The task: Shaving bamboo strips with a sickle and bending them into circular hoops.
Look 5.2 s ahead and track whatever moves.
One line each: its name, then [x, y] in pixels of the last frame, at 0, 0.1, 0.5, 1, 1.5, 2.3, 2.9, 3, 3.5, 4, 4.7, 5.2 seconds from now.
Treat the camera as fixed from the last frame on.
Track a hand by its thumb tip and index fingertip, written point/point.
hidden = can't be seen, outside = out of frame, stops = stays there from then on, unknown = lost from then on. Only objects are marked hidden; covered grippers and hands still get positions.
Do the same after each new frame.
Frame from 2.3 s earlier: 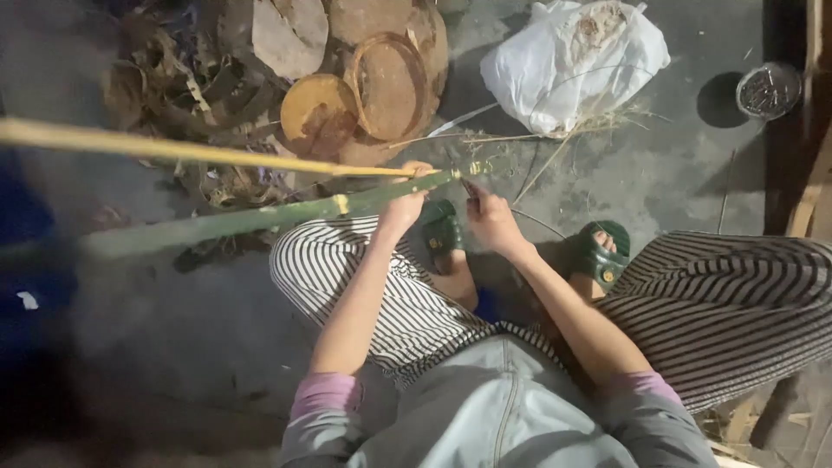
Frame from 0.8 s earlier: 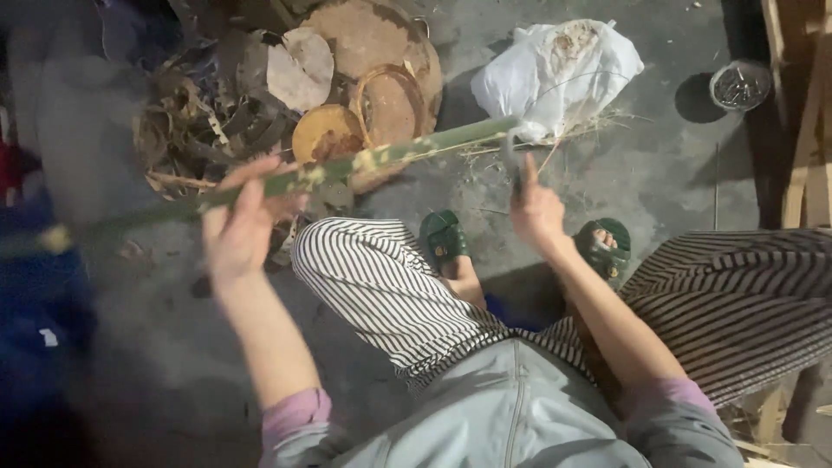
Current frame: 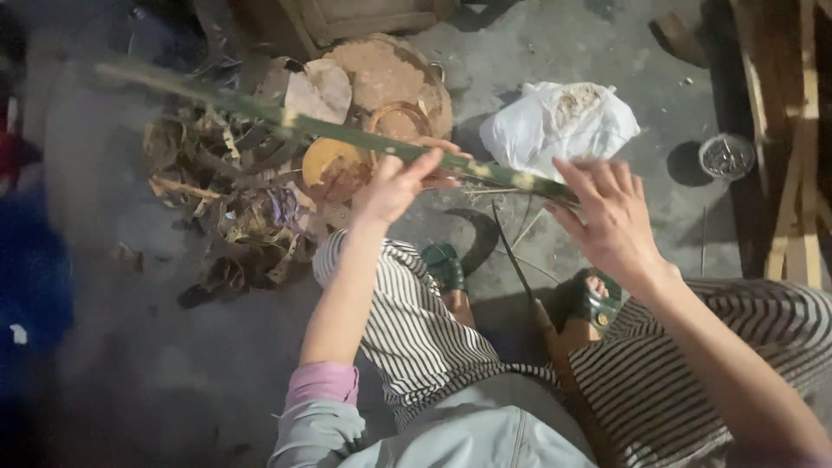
wide bamboo strip with green skin: [358, 137] [358, 132] [466, 97] [565, 83] [410, 118] [371, 118] [366, 148] [374, 145] [422, 154] [506, 173] [498, 238] [463, 262]
thin pale bamboo sliver: hidden [291, 118] [356, 140] [234, 37] [355, 147] [423, 193] stops
left hand: [438, 148]/[454, 146] [449, 150]/[463, 149] [468, 170]/[481, 160] [466, 182]/[442, 194] [449, 145]/[452, 131] [480, 164]/[484, 152] [378, 142]/[371, 132] [370, 139]/[356, 131] [421, 157]/[402, 119] [345, 144]/[323, 124] [477, 117]/[489, 95] [491, 168]/[506, 158]
right hand: [548, 209]/[555, 162] [559, 212]/[554, 183] [572, 203]/[556, 216] [615, 188]/[582, 205] [562, 215]/[546, 231] [535, 181]/[529, 203] [646, 124]/[613, 148] [622, 145]/[578, 155] [799, 138]/[720, 127] outside [647, 112]/[649, 53] [572, 164]/[553, 112]

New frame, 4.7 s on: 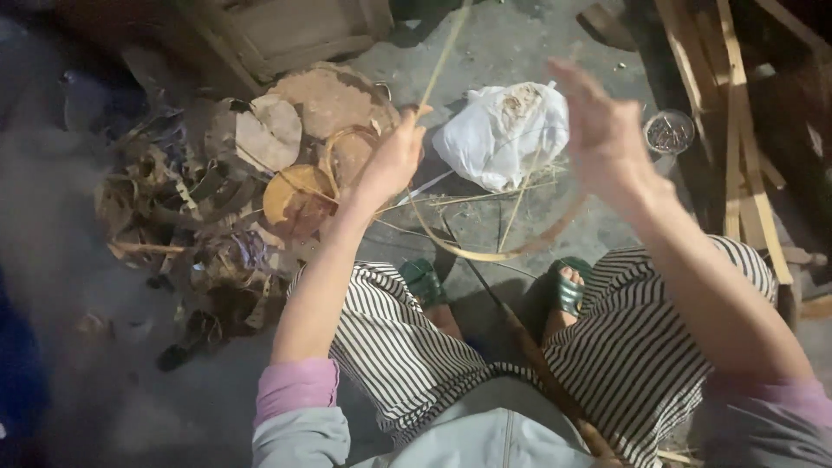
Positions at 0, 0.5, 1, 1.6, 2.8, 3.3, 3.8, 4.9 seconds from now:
wide bamboo strip with green skin: [455, 250] [428, 277] [435, 239] [395, 217] [382, 222] [381, 225] [386, 209] [357, 151]
left hand: [419, 137]/[428, 114] [442, 182]/[456, 171] [453, 137]/[461, 111] [414, 135]/[401, 174] [415, 166]/[416, 186] [412, 161]/[415, 184] [413, 138]/[433, 153] [336, 111]/[352, 149]
right hand: [569, 114]/[560, 61] [515, 170]/[489, 123] [531, 148]/[547, 152] [531, 132]/[534, 141] [512, 169]/[523, 141] [508, 189]/[502, 161] [516, 166]/[500, 173] [513, 159]/[498, 161]

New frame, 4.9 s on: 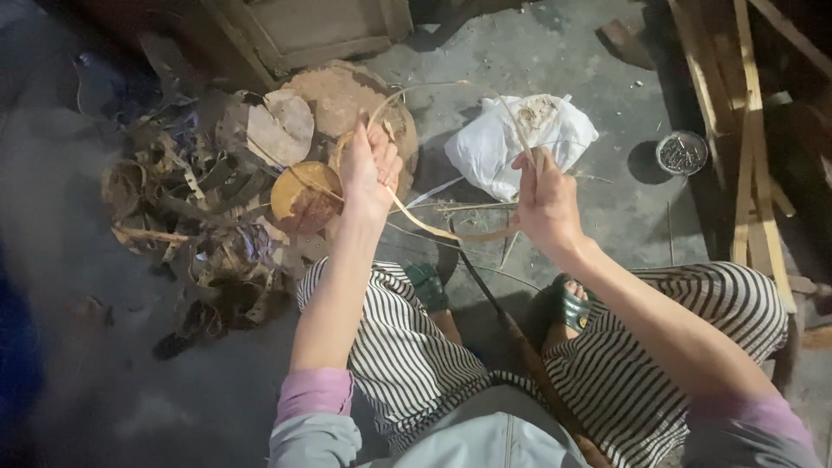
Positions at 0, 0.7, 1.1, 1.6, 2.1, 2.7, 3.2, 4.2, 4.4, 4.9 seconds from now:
wide bamboo strip with green skin: [372, 149] [399, 122] [396, 118] [369, 109] [460, 154] [407, 111] [390, 94] [384, 129] [395, 132] [375, 165]
left hand: [353, 108]/[367, 147] [381, 112]/[409, 129] [403, 134]/[413, 166] [349, 94]/[368, 128] [450, 158]/[458, 205] [382, 106]/[410, 167] [358, 122]/[406, 157] [354, 145]/[423, 156] [386, 136]/[398, 177] [342, 151]/[370, 143]
right hand: [529, 166]/[513, 167] [558, 138]/[537, 134] [563, 128]/[552, 128] [504, 191]/[485, 195] [578, 120]/[558, 127] [571, 134]/[550, 145] [526, 174]/[505, 180] [576, 106]/[569, 99] [573, 116]/[581, 98] [605, 115]/[588, 97]

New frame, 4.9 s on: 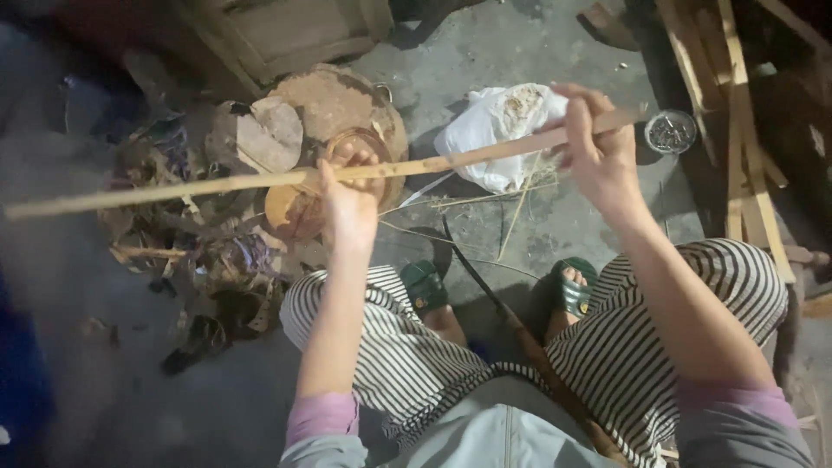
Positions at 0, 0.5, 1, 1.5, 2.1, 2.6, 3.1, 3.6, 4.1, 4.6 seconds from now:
curved sickle with wooden handle: [504, 309] [504, 309] [504, 309] [504, 309] [504, 309] [504, 309] [500, 301] [532, 286] [575, 332] [566, 334]
wide bamboo strip with green skin: [351, 172] [378, 164] [369, 172] [357, 190] [338, 221] [319, 232] [286, 240] [304, 247] [347, 250] [347, 251]
left hand: [319, 159]/[347, 149] [319, 174]/[339, 177] [316, 181]/[323, 173] [295, 190]/[302, 193] [461, 216]/[459, 196] [420, 197]/[439, 180] [419, 210]/[405, 230] [409, 204]/[399, 235] [455, 214]/[438, 238] [450, 218]/[437, 239]
right hand: [574, 107]/[556, 89] [563, 114]/[545, 104] [571, 121]/[556, 105] [517, 155]/[504, 151] [464, 189]/[456, 203] [444, 206]/[454, 189] [477, 273]/[471, 238] [486, 191]/[476, 215] [549, 210]/[515, 253] [530, 220]/[513, 265]

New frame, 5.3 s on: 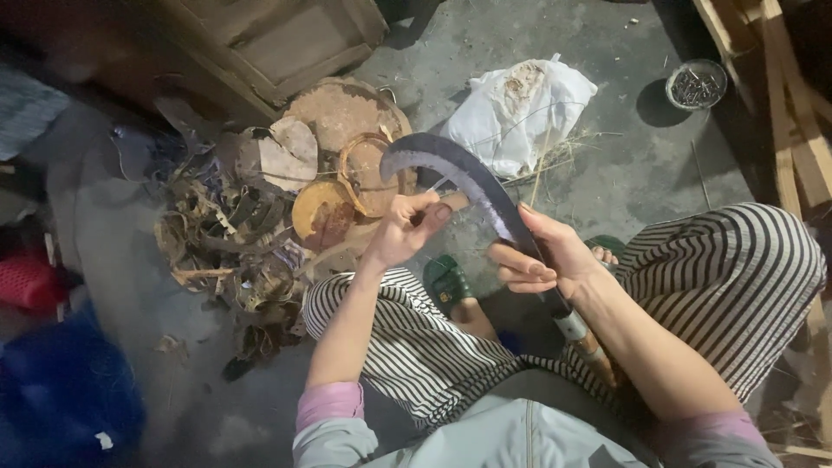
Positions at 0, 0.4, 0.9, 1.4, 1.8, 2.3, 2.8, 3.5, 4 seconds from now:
curved sickle with wooden handle: [559, 307] [564, 304] [565, 302] [566, 299] [562, 296] [560, 297] [560, 302] [556, 311] [539, 300]
wide bamboo strip with green skin: [348, 247] [351, 246] [355, 249] [362, 252] [365, 257] [360, 258] [361, 264] [334, 264] [315, 232]
left hand: [451, 204]/[432, 231] [457, 210]/[433, 234] [462, 201]/[438, 232] [467, 200]/[447, 232] [469, 203]/[456, 234] [468, 198]/[450, 234] [472, 200]/[460, 238] [456, 208]/[439, 241] [450, 208]/[457, 206]
right hand: [526, 193]/[507, 238] [533, 188]/[514, 226] [540, 184]/[515, 217] [543, 175]/[524, 218] [542, 172]/[532, 224] [539, 178]/[514, 210] [546, 178]/[520, 222] [547, 192]/[508, 229] [518, 191]/[486, 224]

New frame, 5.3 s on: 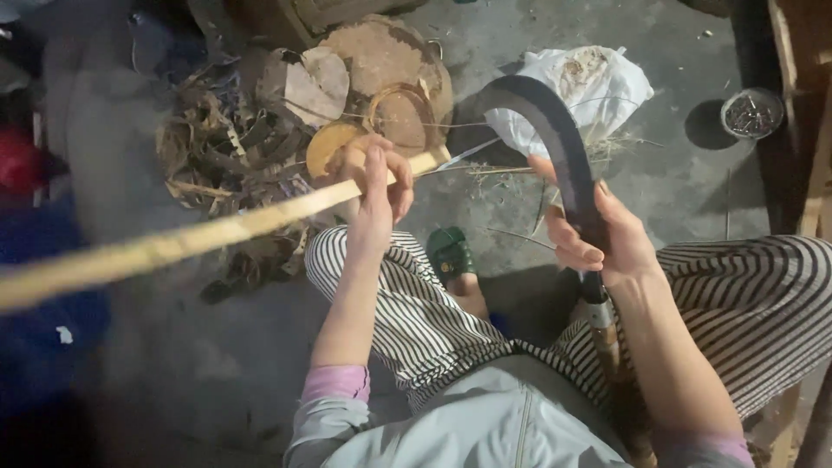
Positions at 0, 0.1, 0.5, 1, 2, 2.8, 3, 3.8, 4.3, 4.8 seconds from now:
curved sickle with wooden handle: [594, 294] [590, 293] [546, 306] [536, 319] [602, 322] [581, 326] [582, 327] [581, 327] [604, 322] [606, 323]
wide bamboo strip with green skin: [227, 230] [188, 171] [362, 138] [347, 132] [414, 178] [379, 226] [374, 227] [375, 228] [399, 235] [414, 232]
left hand: [365, 147]/[387, 144] [357, 151]/[388, 161] [370, 145]/[392, 167] [397, 169]/[415, 184] [514, 202]/[515, 198] [476, 210]/[476, 219] [472, 212]/[466, 224] [473, 210]/[473, 219] [504, 199]/[507, 208] [521, 199]/[519, 213]
right hand: [604, 181]/[541, 161] [601, 182]/[534, 160] [519, 195]/[481, 236] [496, 228]/[452, 208] [586, 237]/[543, 205] [563, 210]/[543, 245] [564, 210]/[542, 244] [561, 212]/[555, 260] [599, 196]/[583, 244] [613, 198]/[602, 250]

